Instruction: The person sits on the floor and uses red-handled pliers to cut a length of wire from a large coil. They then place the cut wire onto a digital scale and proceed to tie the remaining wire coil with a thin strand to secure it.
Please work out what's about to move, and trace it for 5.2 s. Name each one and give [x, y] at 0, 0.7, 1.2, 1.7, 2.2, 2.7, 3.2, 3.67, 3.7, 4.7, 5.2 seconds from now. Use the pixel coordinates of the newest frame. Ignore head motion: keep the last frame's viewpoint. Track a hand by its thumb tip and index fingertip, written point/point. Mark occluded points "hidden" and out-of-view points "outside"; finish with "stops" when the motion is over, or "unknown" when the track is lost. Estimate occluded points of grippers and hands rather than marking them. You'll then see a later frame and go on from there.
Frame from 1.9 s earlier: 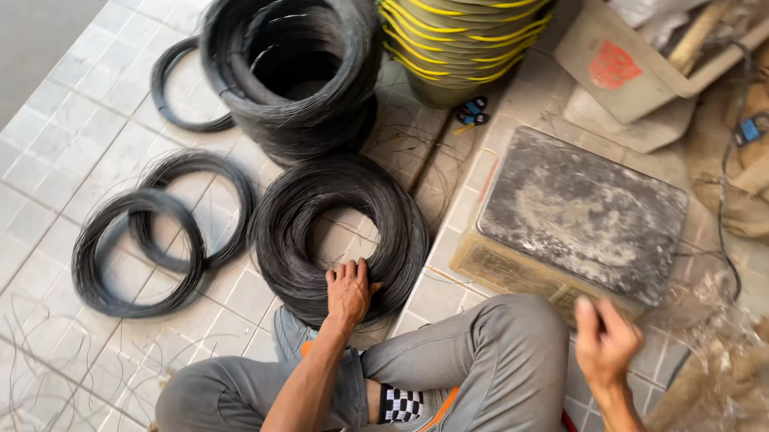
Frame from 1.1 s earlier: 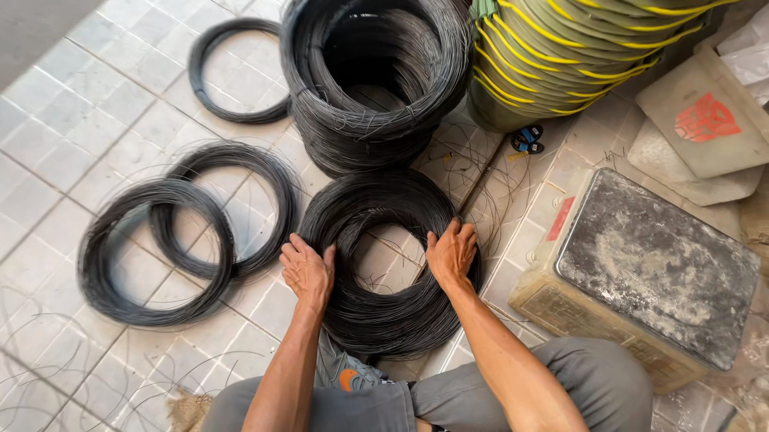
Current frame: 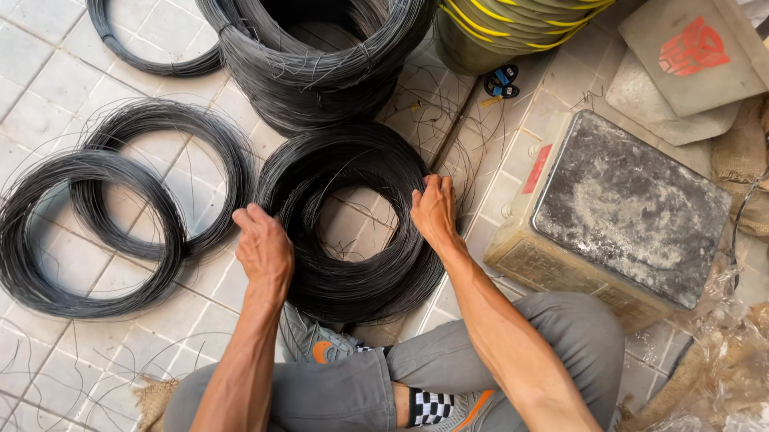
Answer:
thick bundle of black wire loops: [342, 202] [348, 210] [349, 213] [353, 216] [351, 214] [338, 214] [347, 223] [316, 215] [312, 210] [289, 196] [399, 216]
left hand: [274, 223]/[253, 209] [270, 210]/[259, 205] [372, 330]/[352, 282] [354, 309]/[331, 289] [367, 290]/[340, 296] [406, 321]/[365, 311] [408, 314]/[398, 279] [363, 282]/[348, 316] [358, 283]/[345, 316] [352, 286]/[346, 318] [431, 278]/[419, 249]
right hand: [416, 192]/[424, 183] [354, 349]/[342, 252] [357, 319]/[368, 291] [400, 270]/[401, 268] [428, 212]/[460, 165] [400, 217]/[376, 214] [396, 232]/[375, 222] [431, 208]/[475, 165] [426, 200]/[485, 152] [416, 244]/[387, 199] [428, 218]/[422, 252]

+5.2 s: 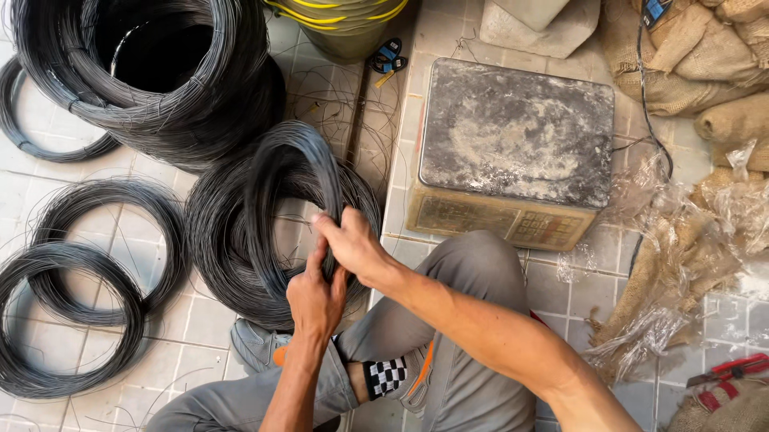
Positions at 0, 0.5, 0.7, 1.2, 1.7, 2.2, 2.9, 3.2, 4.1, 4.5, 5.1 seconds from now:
red-handled pliers: [537, 319] [537, 319] [537, 319] [537, 319] [506, 312] [577, 335] [399, 235] [373, 204] [323, 211] [347, 212] [316, 230]
thick bundle of black wire loops: [294, 216] [266, 224] [272, 231] [280, 235] [280, 235] [280, 235] [280, 235] [280, 235] [242, 229] [161, 239] [82, 240]
left hand: [344, 262]/[324, 240] [334, 272]/[317, 274] [351, 268]/[326, 270] [349, 275]/[340, 252] [531, 328]/[523, 310] [584, 326]/[576, 316] [348, 252]/[337, 235] [366, 268]/[348, 263] [289, 268]/[271, 285] [164, 304]/[178, 336] [115, 324]/[154, 332]
right hand: [309, 210]/[316, 242] [314, 228]/[313, 241] [331, 235]/[336, 237] [321, 264]/[317, 234] [533, 338]/[536, 328] [558, 351]/[573, 334] [382, 264]/[381, 249] [358, 231]/[362, 218] [299, 230]/[307, 220] [324, 230]/[331, 219] [308, 256]/[301, 239]

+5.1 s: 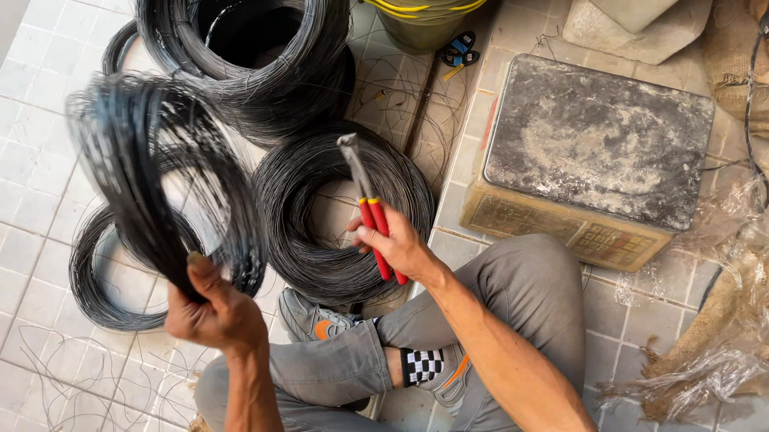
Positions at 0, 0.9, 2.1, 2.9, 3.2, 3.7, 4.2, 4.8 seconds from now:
red-handled pliers: [370, 206] [357, 229] [354, 204] [358, 151] [356, 150] [361, 143] [371, 139] [351, 144]
thick bundle of black wire loops: [168, 186] [281, 207] [146, 217] [191, 211] [203, 211] [208, 207] [212, 193] [195, 184]
left hand: [191, 261]/[220, 276] [283, 239]/[271, 241] [143, 319]/[205, 331] [183, 310]/[225, 325] [185, 311]/[227, 321] [188, 306]/[228, 317] [171, 279]/[210, 299] [165, 276]/[211, 289]
right hand: [360, 229]/[354, 213] [349, 253]/[347, 220] [345, 228]/[343, 211] [369, 178]/[340, 134] [372, 174]/[339, 135] [375, 166]/[341, 130] [381, 158]/[350, 127] [350, 150]/[345, 120]

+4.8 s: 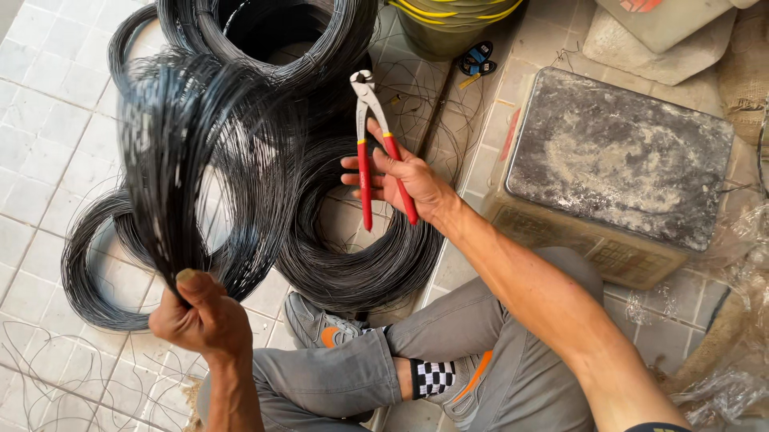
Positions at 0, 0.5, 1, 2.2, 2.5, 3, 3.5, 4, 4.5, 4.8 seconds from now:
red-handled pliers: [376, 146] [523, 71] [744, 164] [487, 177] [446, 179] [439, 183] [508, 149] [716, 170] [697, 162] [729, 214]
thick bundle of black wire loops: [210, 180] [346, 113] [579, 137] [593, 141] [606, 137] [606, 137] [595, 137] [590, 133] [594, 104] [638, 138]
left hand: [181, 278]/[225, 293] [397, 274]/[337, 266] [548, 242]/[533, 244] [590, 231]/[574, 220] [607, 233]/[583, 220] [610, 236]/[580, 224] [592, 230]/[563, 222] [592, 216]/[576, 212] [579, 200]/[574, 200] [614, 250]/[594, 226]
right hand: [375, 153]/[368, 122] [599, 106]/[479, 66] [659, 196]/[678, 172] [486, 205]/[475, 167] [440, 200]/[444, 166] [425, 192]/[423, 184] [496, 157]/[482, 140] [657, 164]/[718, 165] [662, 174]/[688, 164] [693, 220]/[735, 206]

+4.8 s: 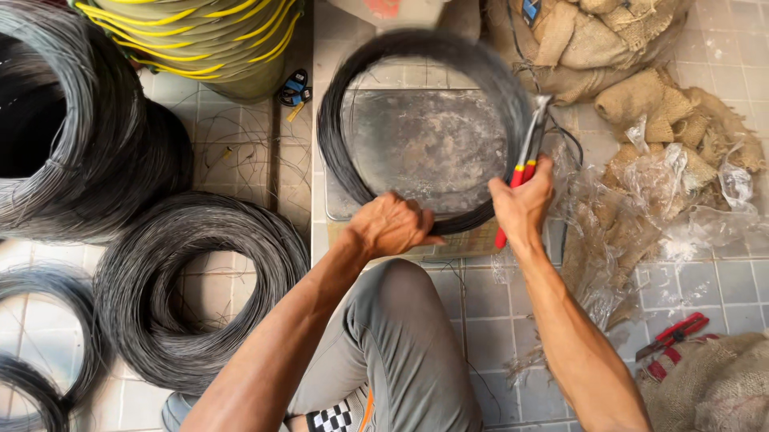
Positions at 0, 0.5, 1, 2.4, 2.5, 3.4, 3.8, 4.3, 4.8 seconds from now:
red-handled pliers: [524, 170] [500, 188] [524, 161] [227, 242] [247, 244] [252, 237] [247, 227] stops
thick bundle of black wire loops: [423, 132] [418, 151] [417, 153] [429, 148] stops
left hand: [438, 240]/[418, 223] [411, 263]/[396, 218] [378, 147]/[331, 129] [236, 317]/[219, 311] [212, 324]/[192, 319] [133, 316]/[118, 309] [95, 308]/[68, 309] [119, 287]/[97, 288] [287, 317]/[268, 303]
right hand: [501, 185]/[527, 162] [486, 197]/[514, 173] [501, 159]/[527, 149] [230, 250]/[237, 233] [243, 251]/[250, 232] [252, 247]/[252, 229] [245, 233]/[246, 216] [258, 232]/[253, 216] [247, 233]/[252, 219]

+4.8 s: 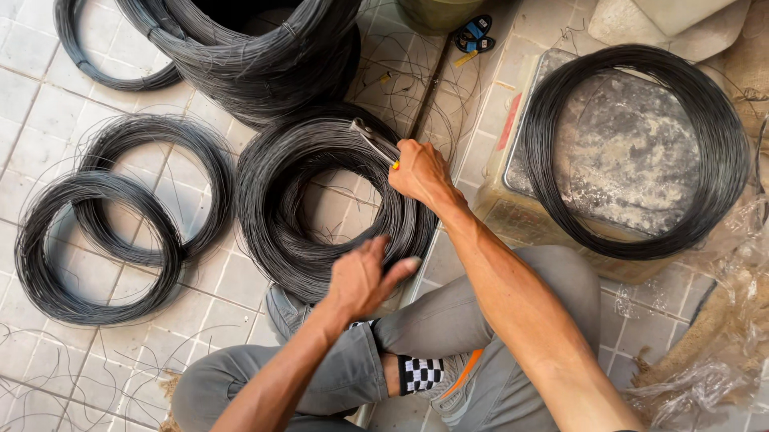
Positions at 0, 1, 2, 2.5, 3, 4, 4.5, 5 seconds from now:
red-handled pliers: [396, 163] [404, 157] [394, 156] [420, 143] [411, 143] [388, 161] [351, 194] [368, 227]
thin bundle of black wire loops: hidden [314, 201] [327, 207] [285, 175] [316, 176] [294, 192] [224, 179] [263, 145]
left hand: [416, 265]/[389, 243] [377, 242]/[376, 259] [405, 269]/[376, 252] [372, 260]/[364, 267] [400, 254]/[367, 273] [324, 271]/[331, 297] [290, 305]/[312, 307] [295, 277]/[298, 291]
right hand: [395, 169]/[399, 157] [372, 147]/[374, 150] [377, 166]/[380, 150] [390, 145]/[394, 130] [385, 144]/[391, 138] [365, 154]/[362, 141] [354, 204]/[339, 163] [358, 227]/[335, 211]

